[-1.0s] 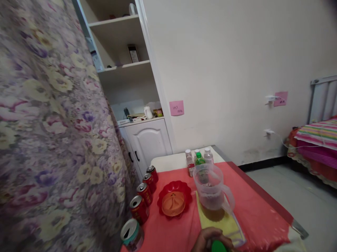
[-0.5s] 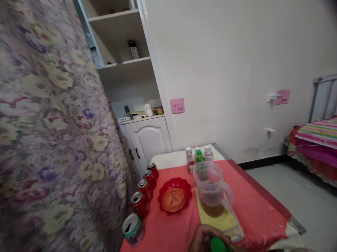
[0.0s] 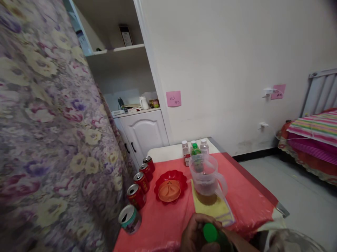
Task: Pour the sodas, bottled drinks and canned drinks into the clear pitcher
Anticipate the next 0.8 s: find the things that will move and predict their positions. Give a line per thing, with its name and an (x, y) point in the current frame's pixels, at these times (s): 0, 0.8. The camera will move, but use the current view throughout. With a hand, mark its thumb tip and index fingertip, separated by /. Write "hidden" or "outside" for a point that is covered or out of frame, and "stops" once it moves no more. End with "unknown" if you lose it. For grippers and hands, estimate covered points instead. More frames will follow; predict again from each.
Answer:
green bottle cap: (210, 232) (183, 218)
left hand: (216, 251)/(212, 227) (182, 217)/(182, 208)
right hand: outside/(198, 236) outside/(205, 244)

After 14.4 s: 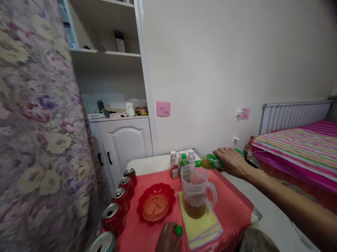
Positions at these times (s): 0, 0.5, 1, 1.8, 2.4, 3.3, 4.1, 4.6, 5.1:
green plastic drink bottle: (219, 160) (219, 159) (219, 159) (220, 157) (221, 156) (221, 154) (220, 153) (219, 152) (218, 151)
right hand: (221, 163)/(214, 156) (221, 162)/(214, 155) (221, 161)/(214, 154) (223, 159)/(215, 153) (223, 159)/(215, 152) (224, 157)/(216, 150) (223, 155)/(214, 150) (222, 153)/(213, 149) (222, 152)/(212, 149)

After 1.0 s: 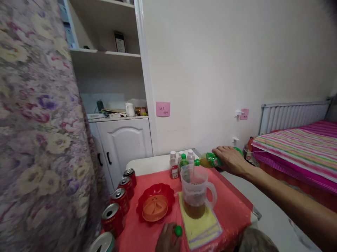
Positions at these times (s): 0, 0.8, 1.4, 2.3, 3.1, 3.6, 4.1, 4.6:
green plastic drink bottle: (219, 159) (220, 157) (220, 157) (221, 154) (220, 153) (218, 152) stops
right hand: (220, 161)/(213, 154) (222, 159)/(215, 153) (223, 160)/(215, 152) (224, 157)/(215, 151) (222, 155)/(214, 150) stops

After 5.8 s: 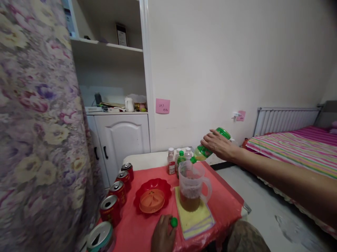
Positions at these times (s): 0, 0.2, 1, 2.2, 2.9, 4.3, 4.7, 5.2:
green plastic drink bottle: (211, 145) (210, 144) (204, 149) (213, 150) (217, 154) (203, 242) (201, 247) (201, 248)
green bottle cap: (174, 222) (174, 222) (174, 222) (174, 222) (174, 223) (177, 233) (178, 234) (182, 230)
left hand: (172, 224)/(174, 221) (172, 224)/(174, 220) (173, 223)/(174, 217) (172, 224)/(173, 217) (173, 227)/(175, 222) (177, 243)/(176, 223) (182, 240)/(182, 236) (183, 238)/(186, 222)
right hand: (210, 145)/(204, 146) (209, 145)/(203, 146) (199, 150)/(198, 151) (214, 152)/(207, 152) (219, 155)/(210, 154) outside/(190, 244) outside/(191, 248) outside/(190, 248)

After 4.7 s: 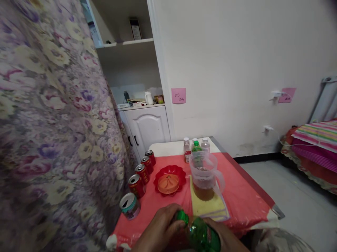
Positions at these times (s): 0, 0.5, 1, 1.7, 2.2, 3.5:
left hand: (184, 223)/(185, 219) (184, 222)/(189, 208) (184, 217)/(188, 205) (183, 216)/(187, 207) (183, 217)/(185, 203) (184, 215)/(184, 208)
right hand: (202, 250)/(193, 232) outside/(193, 231) outside/(192, 228) outside/(193, 228) outside/(194, 227) (201, 251)/(191, 225)

